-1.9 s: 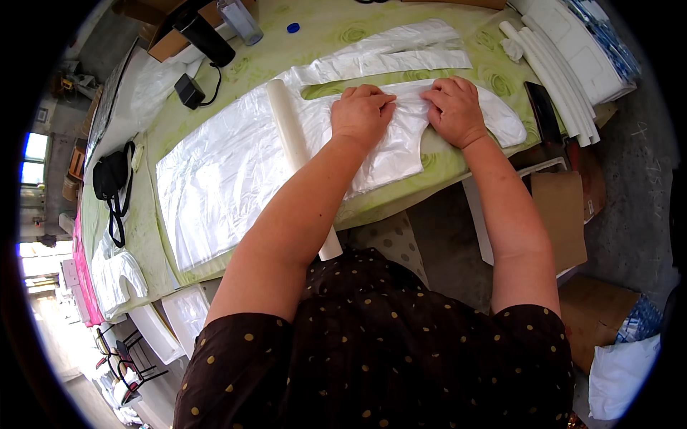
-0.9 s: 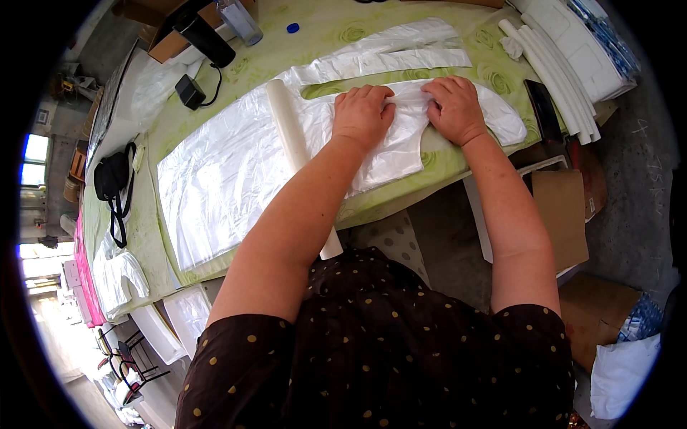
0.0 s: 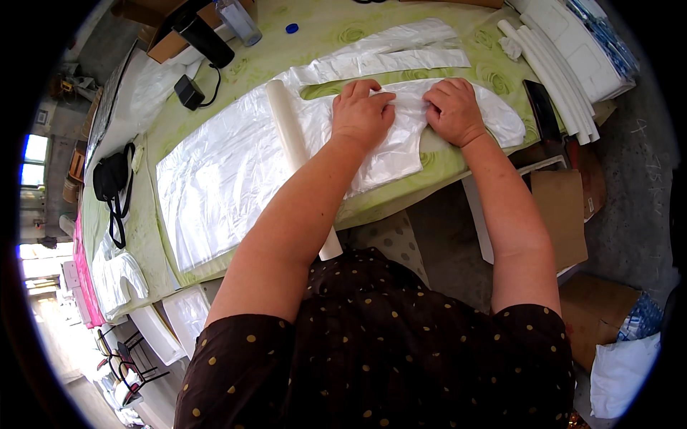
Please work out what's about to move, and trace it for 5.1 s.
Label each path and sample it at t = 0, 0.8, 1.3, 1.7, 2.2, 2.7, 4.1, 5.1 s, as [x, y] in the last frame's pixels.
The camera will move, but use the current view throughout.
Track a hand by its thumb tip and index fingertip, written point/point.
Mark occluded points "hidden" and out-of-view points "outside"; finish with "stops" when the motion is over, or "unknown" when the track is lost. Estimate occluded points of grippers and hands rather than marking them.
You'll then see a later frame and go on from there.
right hand: [432, 105]/[430, 100] [429, 105]/[422, 95] [431, 107]/[423, 97] [431, 108]/[422, 96] [431, 107]/[421, 95] [429, 108]/[420, 97] [429, 108]/[417, 95] [430, 107]/[416, 90]

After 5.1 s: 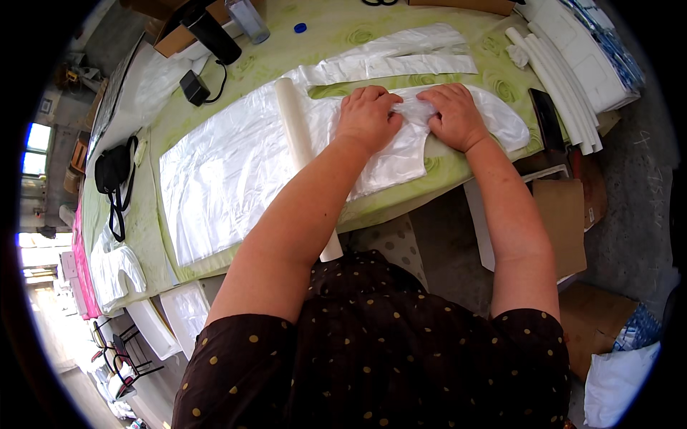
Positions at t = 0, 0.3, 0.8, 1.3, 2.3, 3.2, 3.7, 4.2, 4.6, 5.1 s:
left hand: [395, 116]/[397, 100] [395, 116]/[397, 101] [395, 114]/[397, 99] [393, 112]/[388, 93] [391, 106]/[382, 87] [398, 101]/[384, 82] [390, 91]/[378, 75] [301, 155]/[286, 124] [304, 160]/[287, 129] [242, 173]/[223, 153]
right hand: [436, 112]/[422, 95] [436, 112]/[422, 93] [430, 86]/[428, 79] [398, 104]/[410, 99] [437, 59]/[439, 57] [424, 98]/[421, 77] [436, 115]/[442, 95] [451, 103]/[464, 86] [393, 162]/[394, 138] [397, 157]/[406, 130]

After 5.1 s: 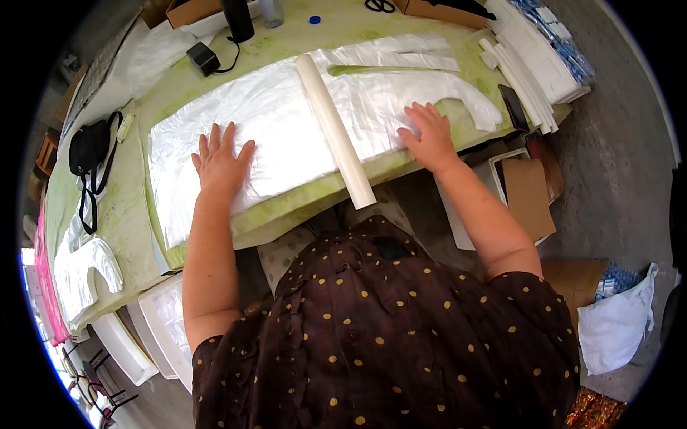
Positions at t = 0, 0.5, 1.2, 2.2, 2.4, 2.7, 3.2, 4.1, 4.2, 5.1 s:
cream-white rolling tube: [335, 127] [335, 127] [335, 127] [335, 127] [335, 127] [335, 127] [335, 127] [325, 128] [323, 129] [298, 139]
thin white plastic cut-out sheet: [320, 121] [320, 121] [325, 110] [334, 108] [335, 109] [321, 97] [267, 130] [273, 121] [271, 121] [286, 120]
left hand: [250, 145]/[228, 125] [398, 142]/[399, 120] [389, 116]/[382, 114] [434, 107]/[426, 90] [430, 97]/[422, 90] [293, 73]/[292, 73] [180, 153]/[177, 154] [310, 137]/[306, 105] [308, 127]/[307, 96] [304, 147]/[302, 128]
right hand: [401, 133]/[407, 111] [432, 141]/[436, 128] [429, 151]/[433, 136] [408, 105]/[404, 79] [420, 97]/[426, 74] [453, 93]/[470, 84] [449, 89]/[455, 79] [337, 165]/[325, 147] [336, 165]/[324, 148] [348, 60]/[357, 41]

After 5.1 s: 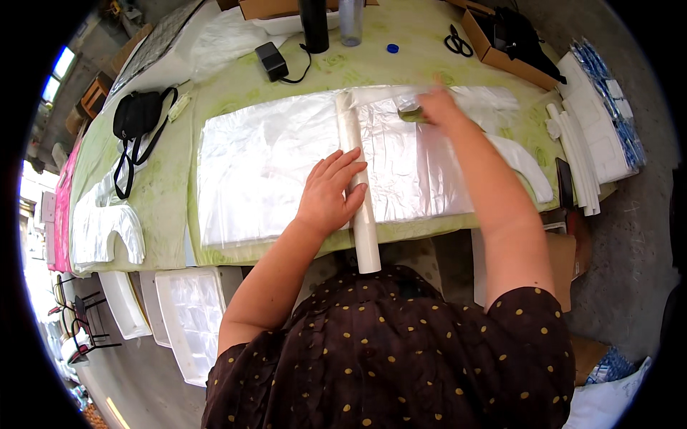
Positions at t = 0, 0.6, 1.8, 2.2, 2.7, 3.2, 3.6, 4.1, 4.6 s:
cream-white rolling tube: [356, 180] [357, 181] [329, 195] [328, 196] [279, 193] [226, 195] [203, 198] [275, 196] [321, 202]
thin white plastic cut-out sheet: [346, 145] [352, 146] [307, 162] [310, 172] [274, 167] [227, 173] [203, 175] [258, 147] [314, 175]
left hand: [360, 187]/[362, 166] [359, 183]/[361, 162] [322, 181]/[323, 161] [281, 124]/[294, 113] [288, 167]/[284, 163] [236, 179]/[215, 152] [217, 191]/[185, 171] [259, 165]/[285, 156] [339, 178]/[319, 139]
right hand: [420, 99]/[433, 81] [454, 116]/[461, 98] [331, 218]/[322, 178] [347, 212]/[338, 190] [345, 246]/[335, 243] [367, 249]/[360, 249] [378, 251]/[370, 250] [320, 267]/[320, 204] [345, 263]/[347, 207]

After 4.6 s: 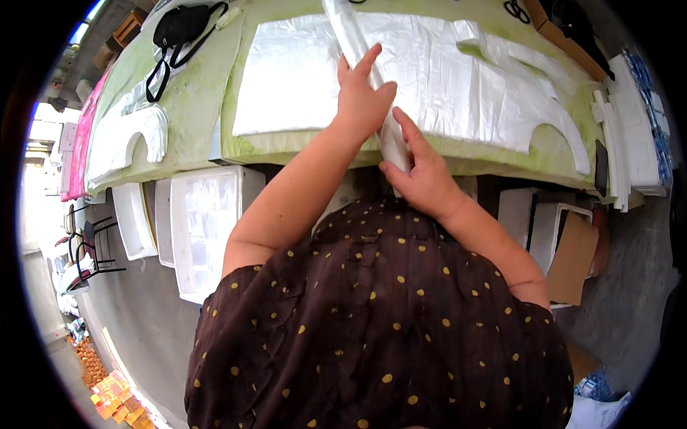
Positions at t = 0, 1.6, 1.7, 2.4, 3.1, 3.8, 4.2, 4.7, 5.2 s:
cream-white rolling tube: [375, 91] [389, 95] [388, 91] [406, 110] [412, 119] [409, 120] [408, 121] [446, 173] [480, 226]
thin white plastic cut-out sheet: [367, 75] [383, 80] [384, 79] [400, 94] [403, 102] [401, 105] [399, 104] [400, 102] [388, 95]
left hand: [391, 86]/[375, 48] [409, 90]/[381, 47] [410, 91]/[382, 47] [393, 71]/[367, 40] [369, 41]/[362, 38] [360, 36]/[364, 41] [357, 45]/[354, 45] [361, 48]/[354, 45] [383, 36]/[371, 17]
right hand: [384, 168]/[398, 107] [414, 138]/[419, 122] [415, 141]/[419, 124] [427, 171]/[426, 142] [437, 183]/[437, 155] [441, 184]/[440, 157] [429, 173]/[439, 136] [473, 252]/[479, 219] [492, 292]/[497, 266]

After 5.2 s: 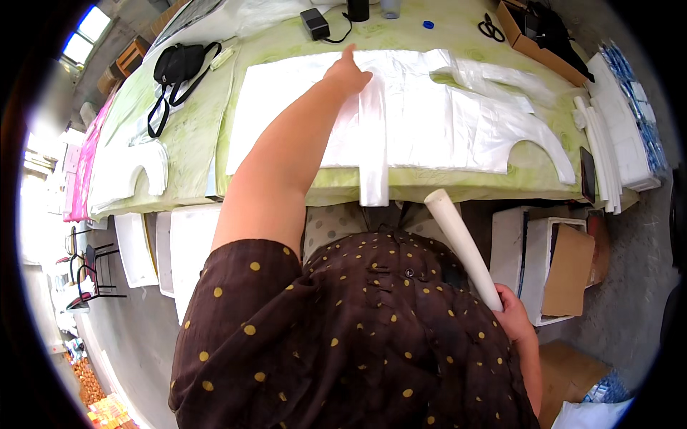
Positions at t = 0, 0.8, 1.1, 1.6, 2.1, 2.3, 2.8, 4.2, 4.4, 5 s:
cream-white rolling tube: [468, 251] [447, 119] [416, 131] [434, 103] [431, 127] [435, 120] [433, 126] [428, 163] [446, 185] [492, 130]
thin white plastic cut-out sheet: [372, 131] [383, 150] [382, 152] [388, 142] [391, 153] [392, 153] [387, 149] [387, 124] [389, 124] [397, 118]
left hand: [364, 73]/[353, 55] [383, 203]/[390, 156] [380, 213]/[392, 161] [362, 199]/[401, 174] [360, 197]/[400, 178] [365, 169]/[394, 140] [401, 94]/[392, 78] [383, 68]/[383, 66] [387, 60]/[387, 43] [361, 173]/[385, 146]
right hand: [484, 314]/[488, 289] [481, 165]/[492, 146] [466, 175]/[473, 152] [471, 146]/[481, 126] [472, 169]/[480, 146] [476, 164]/[485, 141] [473, 169]/[482, 144] [491, 182]/[486, 155] [505, 203]/[501, 174] [434, 182]/[424, 158]

